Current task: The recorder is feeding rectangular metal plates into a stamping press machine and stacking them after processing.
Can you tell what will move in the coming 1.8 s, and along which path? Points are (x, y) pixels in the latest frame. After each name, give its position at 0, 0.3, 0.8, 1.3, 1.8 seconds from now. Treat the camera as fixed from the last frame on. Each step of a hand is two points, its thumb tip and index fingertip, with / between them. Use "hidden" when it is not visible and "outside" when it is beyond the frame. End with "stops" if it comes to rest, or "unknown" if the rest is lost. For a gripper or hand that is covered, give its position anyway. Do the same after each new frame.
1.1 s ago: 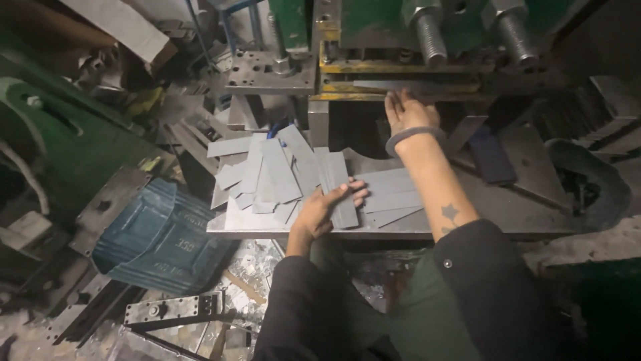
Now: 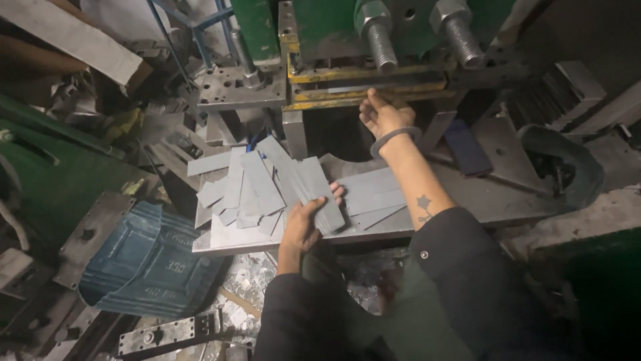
rectangular grey metal plate: (373, 88) (376, 111) (382, 157) (373, 180) (373, 180)
rectangular grey metal plate: hidden hidden hidden (339, 189) (358, 91)
left hand: (324, 204)/(323, 186) (324, 200)/(322, 185) (319, 198)/(311, 195) (331, 200)/(322, 196) (318, 191)/(322, 186)
right hand: (371, 92)/(381, 99) (376, 93)/(381, 94) (382, 159)/(384, 164) (345, 189)/(348, 187) (377, 101)/(371, 93)

